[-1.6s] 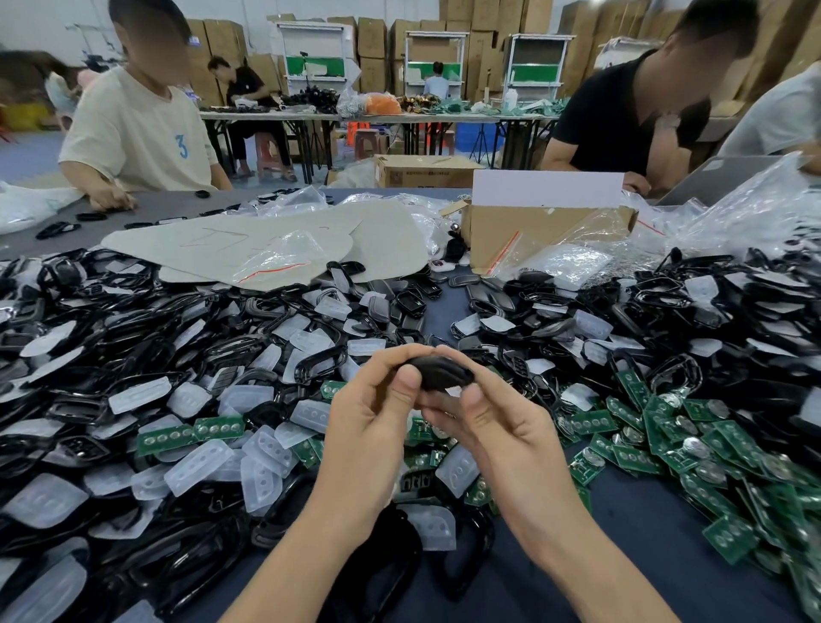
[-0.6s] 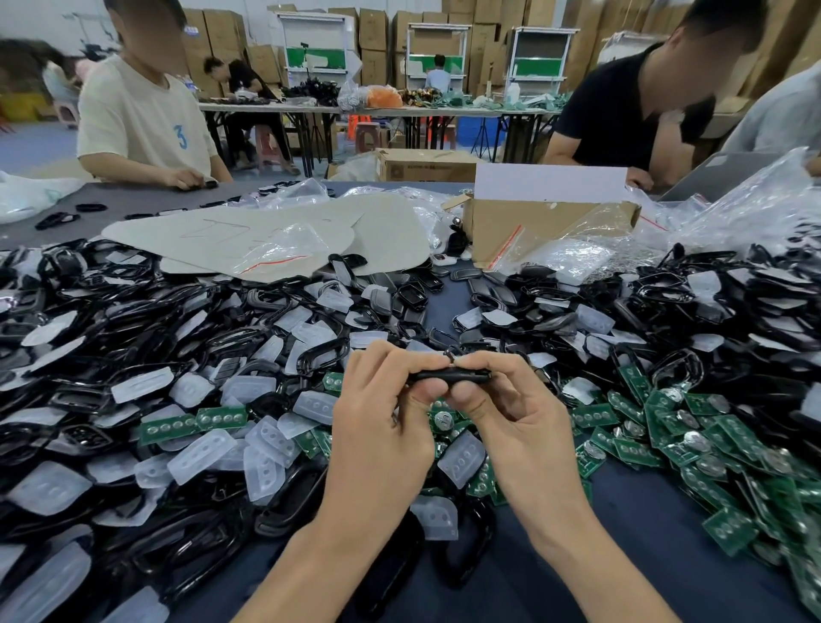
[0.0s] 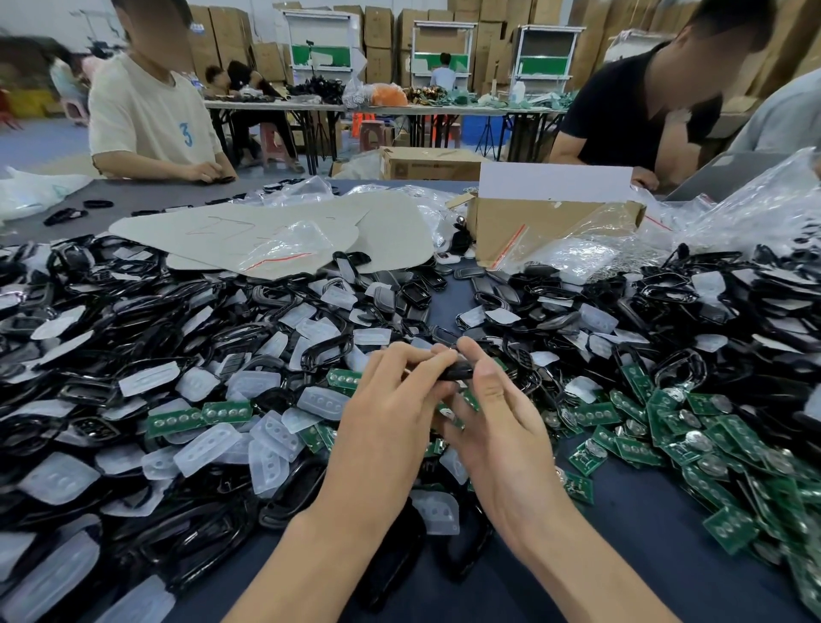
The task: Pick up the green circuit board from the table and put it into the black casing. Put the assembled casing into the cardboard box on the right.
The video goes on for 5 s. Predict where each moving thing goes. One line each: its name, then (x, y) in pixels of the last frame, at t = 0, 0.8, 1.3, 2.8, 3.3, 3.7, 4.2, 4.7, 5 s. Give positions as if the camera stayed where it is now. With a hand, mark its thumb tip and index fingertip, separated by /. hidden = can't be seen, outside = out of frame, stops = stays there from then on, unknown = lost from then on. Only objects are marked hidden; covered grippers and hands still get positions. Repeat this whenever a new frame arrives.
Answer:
left hand: (445, 377)/(451, 348) (435, 381)/(457, 347) (448, 380)/(463, 349) (801, 581)/(784, 500) (483, 518)/(468, 466) (478, 444)/(462, 449) (465, 403)/(451, 371) (456, 395)/(442, 383) (455, 372)/(445, 349)
right hand: (483, 361)/(455, 336) (475, 364)/(439, 356) (477, 360)/(439, 362) outside (547, 458)/(536, 426) (553, 429)/(531, 408) (548, 409)/(529, 384) (622, 371)/(653, 340) (586, 362)/(592, 358)

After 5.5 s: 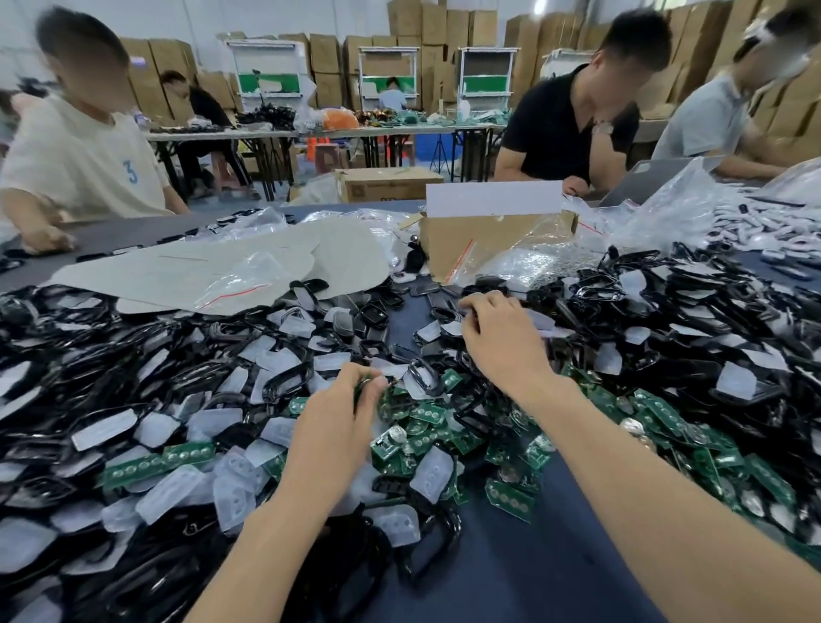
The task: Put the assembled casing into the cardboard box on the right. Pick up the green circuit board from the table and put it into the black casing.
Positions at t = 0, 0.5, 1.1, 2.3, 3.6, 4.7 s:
green circuit board: (363, 385) (307, 372) (317, 383) (379, 375) stops
black casing half: hidden hidden (402, 326) (381, 366) stops
left hand: (382, 377)/(379, 385) (320, 346)/(342, 349) (347, 359)/(355, 351) (362, 372)/(366, 361) (362, 366)/(361, 356) (366, 364)/(362, 350)
right hand: (469, 315)/(462, 306) (372, 307)/(389, 324) (417, 324)/(413, 316) (396, 375)/(388, 356) (392, 373)/(389, 361) (378, 381)/(383, 370)

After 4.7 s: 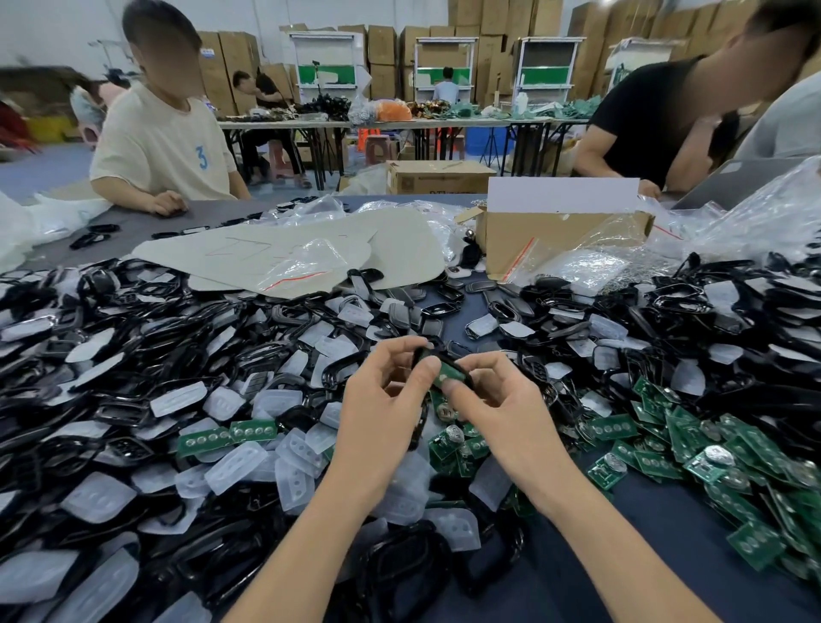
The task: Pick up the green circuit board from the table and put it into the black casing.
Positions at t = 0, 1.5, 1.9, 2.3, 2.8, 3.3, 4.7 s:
green circuit board: (448, 371) (69, 288) (76, 293) (88, 290) (85, 287) (124, 289) (440, 397)
black casing half: (444, 366) (66, 299) (76, 304) (87, 300) (85, 298) (127, 296) (446, 394)
black casing cover with translucent button pad: hidden hidden hidden hidden hidden outside (414, 373)
left hand: (434, 360)/(431, 345) outside outside outside outside outside (419, 386)/(419, 377)
right hand: (444, 379)/(451, 369) (58, 291)/(56, 271) (61, 295)/(68, 274) (76, 289)/(78, 269) (77, 284)/(76, 266) (109, 296)/(99, 264) (425, 387)/(428, 393)

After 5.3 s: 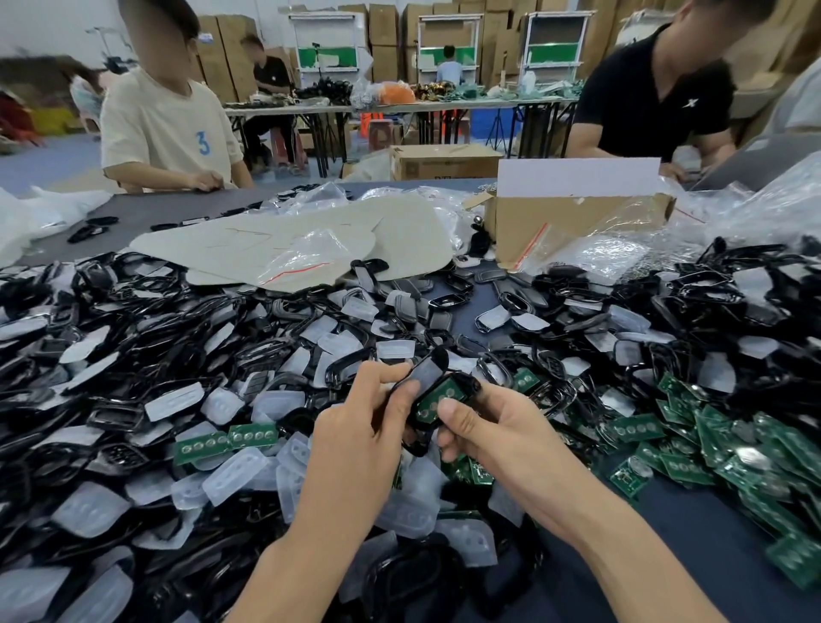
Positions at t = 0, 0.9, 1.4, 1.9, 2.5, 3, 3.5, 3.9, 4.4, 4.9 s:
black casing half: (445, 399) (438, 391) (444, 382) (448, 390) (440, 391) (441, 391) (444, 393) (431, 384) stops
black casing cover with translucent button pad: (421, 376) (430, 384) (440, 375) (445, 382) (440, 383) (441, 383) (444, 386) (430, 377) stops
left hand: (416, 389)/(410, 384) (439, 392)/(439, 372) (446, 388)/(445, 367) (414, 377)/(444, 385) (416, 383)/(427, 379) (434, 385)/(449, 367) (422, 391)/(444, 365) (416, 380)/(430, 355) (436, 390)/(440, 361) (437, 389)/(443, 364)
right hand: (438, 402)/(427, 401) (451, 368)/(410, 376) (462, 360)/(430, 369) (432, 401)/(425, 364) (447, 387)/(435, 372) (450, 393)/(437, 379) (444, 393)/(439, 383) (470, 366)/(435, 353) (456, 382)/(437, 375) (451, 383)/(431, 372)

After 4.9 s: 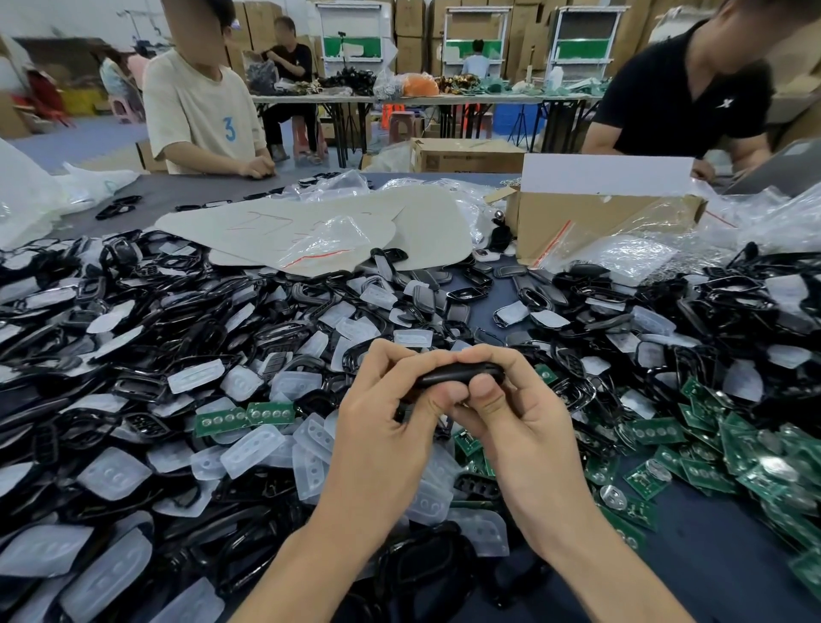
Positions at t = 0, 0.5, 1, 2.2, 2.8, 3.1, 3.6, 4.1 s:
left hand: (458, 377)/(466, 352) (449, 384)/(466, 350) (439, 357)/(442, 356) (440, 379)/(464, 367) (446, 381)/(454, 343) (430, 383)/(461, 341) (430, 399)/(464, 360) (447, 399)/(476, 359)
right hand: (474, 371)/(454, 359) (463, 381)/(453, 375) (464, 375)/(447, 348) (459, 383)/(458, 371) (462, 385)/(460, 366) (458, 381)/(460, 352) (472, 388)/(468, 375) (480, 387)/(464, 373)

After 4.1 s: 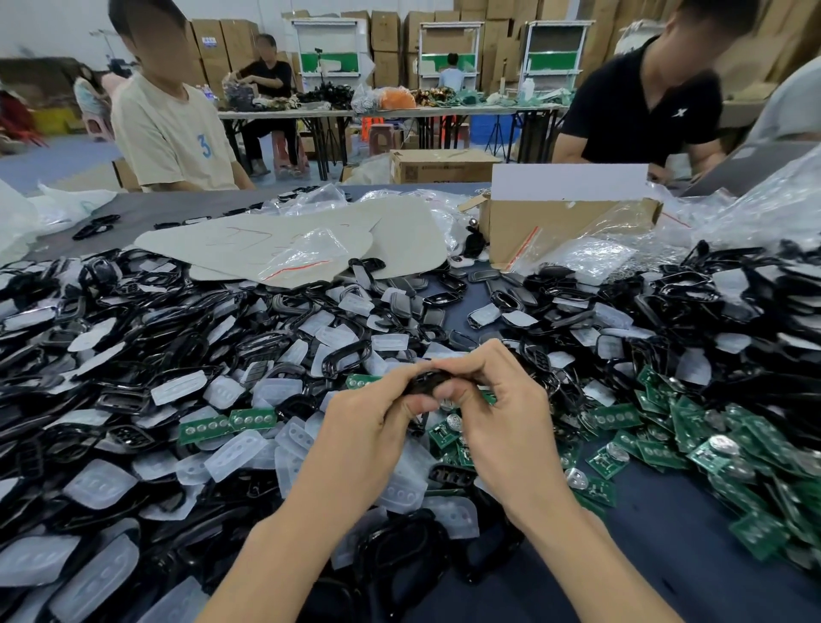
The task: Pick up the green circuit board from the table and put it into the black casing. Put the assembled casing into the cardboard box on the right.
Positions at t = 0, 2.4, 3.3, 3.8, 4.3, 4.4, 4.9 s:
left hand: (418, 396)/(443, 357) (526, 498)/(527, 481) (533, 444)/(521, 384) (502, 428)/(518, 397) (488, 411)/(514, 381) (486, 411)/(515, 395) (425, 357)/(451, 331)
right hand: (449, 383)/(430, 369) (597, 451)/(577, 411) (598, 393)/(583, 367) (586, 394)/(572, 367) (579, 392)/(562, 366) (571, 394)/(552, 368) (488, 334)/(468, 307)

